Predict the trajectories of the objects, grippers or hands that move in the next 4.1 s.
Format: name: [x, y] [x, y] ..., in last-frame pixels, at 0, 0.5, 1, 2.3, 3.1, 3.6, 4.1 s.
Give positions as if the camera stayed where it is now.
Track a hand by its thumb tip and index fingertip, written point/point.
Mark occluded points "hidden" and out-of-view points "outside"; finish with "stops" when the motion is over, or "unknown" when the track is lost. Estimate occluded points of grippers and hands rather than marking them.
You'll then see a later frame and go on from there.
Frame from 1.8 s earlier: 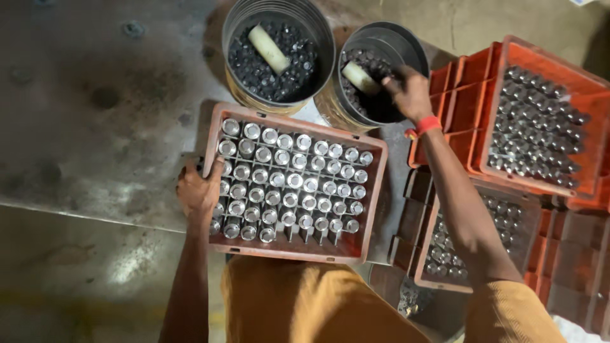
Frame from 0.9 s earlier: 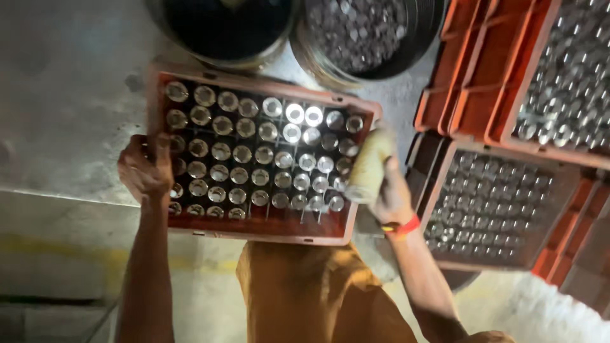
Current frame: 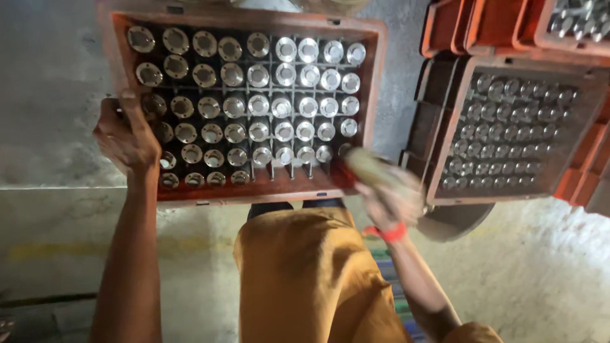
cream plastic cylindrical tapping tool: [377, 175] [409, 120] [391, 56] [364, 68] [372, 80] [348, 99] [322, 129]
left hand: [129, 91]/[136, 109] [128, 93]/[133, 113] [136, 86]/[136, 108] [144, 83]/[143, 105] [145, 81]/[140, 99] [143, 80]/[139, 97] [147, 83]/[143, 102]
right hand: [351, 176]/[363, 163] [381, 123]/[415, 115] [384, 66]/[404, 42] [346, 77]/[368, 52] [350, 82]/[371, 63] [338, 106]/[352, 89] [319, 142]/[326, 128]

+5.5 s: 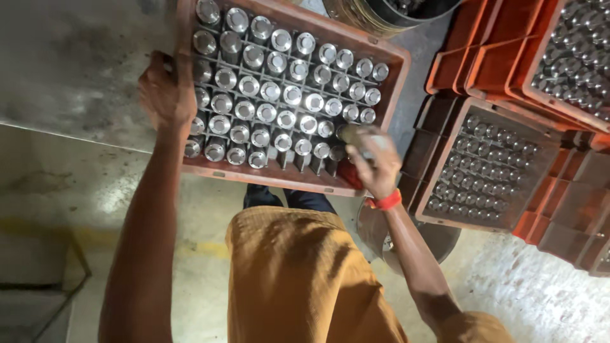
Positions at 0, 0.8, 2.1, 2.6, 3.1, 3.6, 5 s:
cream plastic cylindrical tapping tool: [360, 141] [371, 180] [333, 129] [321, 96] [327, 107] [331, 71] [316, 13]
left hand: [188, 51]/[176, 68] [187, 53]/[176, 66] [191, 44]/[171, 50] [193, 42]/[172, 52] [189, 50]/[176, 57] [185, 47]/[173, 54] [186, 42]/[171, 51]
right hand: [360, 147]/[370, 136] [360, 191]/[395, 193] [323, 140]/[332, 134] [311, 112]/[323, 99] [318, 115]/[326, 100] [328, 75]/[339, 57] [308, 32]/[321, 7]

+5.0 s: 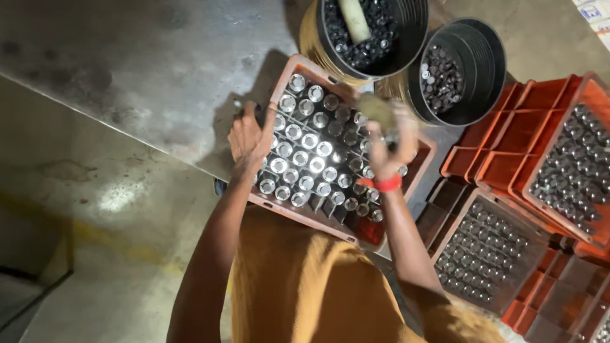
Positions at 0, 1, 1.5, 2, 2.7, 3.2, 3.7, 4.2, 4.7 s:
cream plastic cylindrical tapping tool: [380, 114] [347, 132] [362, 120] [353, 131] [340, 157] [324, 172] [323, 194] [306, 202] [297, 184]
right hand: [370, 124]/[386, 112] [339, 139]/[349, 118] [353, 122]/[370, 107] [349, 131]/[368, 109] [331, 161]/[347, 147] [322, 179]/[332, 168] [312, 198]/[320, 188] [293, 212]/[304, 203] [292, 191]/[295, 180]

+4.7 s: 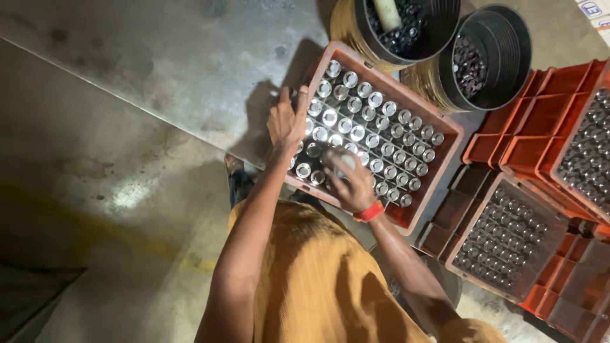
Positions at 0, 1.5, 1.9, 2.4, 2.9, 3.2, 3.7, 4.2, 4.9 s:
cream plastic cylindrical tapping tool: [338, 163] [311, 172] [324, 146] [330, 139] [370, 112] [373, 103] [341, 102] [339, 91] [356, 63]
left hand: [306, 90]/[288, 87] [277, 113]/[270, 114] [279, 116]/[270, 112] [280, 114]/[271, 117] [281, 114]/[271, 114] [281, 114]/[270, 113] [281, 116]/[269, 113] [281, 118]/[273, 117] [281, 121]/[274, 121]
right hand: [333, 171]/[337, 159] [312, 184]/[314, 170] [314, 150]/[318, 140] [330, 138]/[340, 121] [354, 120]/[373, 108] [355, 108]/[375, 91] [333, 110]/[347, 92] [333, 98]/[343, 74] [347, 67]/[363, 45]

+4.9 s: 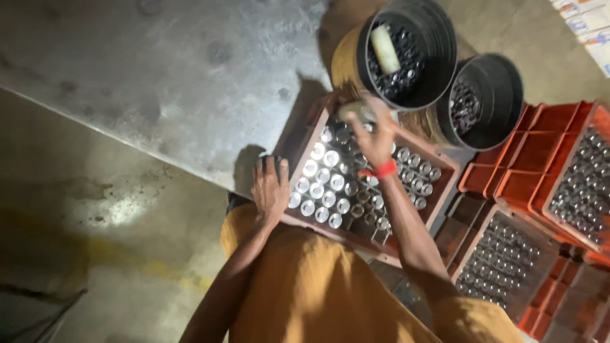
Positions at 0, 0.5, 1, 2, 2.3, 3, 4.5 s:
cream plastic cylindrical tapping tool: [358, 113] [378, 123] [384, 126] [375, 172] [386, 228] [402, 240] [332, 210]
left hand: [286, 163]/[278, 161] [284, 162]/[276, 158] [284, 160]/[274, 156] [241, 168]/[238, 163] [228, 234]/[223, 235] [277, 268]/[269, 268] [229, 236]/[230, 234]
right hand: [350, 116]/[365, 97] [373, 126]/[386, 114] [374, 133]/[390, 120] [368, 175]/[386, 158] [380, 229]/[394, 214] [399, 245]/[411, 227] [324, 226]/[328, 209]

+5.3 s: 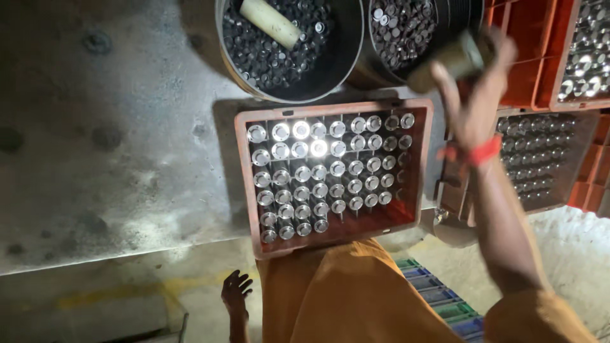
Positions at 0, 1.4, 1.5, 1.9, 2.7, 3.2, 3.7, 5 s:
reddish-brown plastic crate of metal cylinders: [332, 176] [313, 198] [314, 214] [352, 224] [531, 180] [552, 189] [559, 187] [542, 180]
cream plastic cylindrical tapping tool: [452, 63] [397, 65] stops
left hand: [233, 270]/[238, 265] [226, 192]/[224, 193] [226, 211]/[206, 217] [271, 232]/[260, 226] [478, 172]/[465, 159] [495, 185]/[468, 169] [475, 227]/[444, 207] [487, 212]/[463, 194]
right hand: [431, 77]/[473, 46] [390, 184]/[392, 184] [391, 199]/[391, 195] [423, 200]/[421, 196] outside [597, 219]/outside outside outside

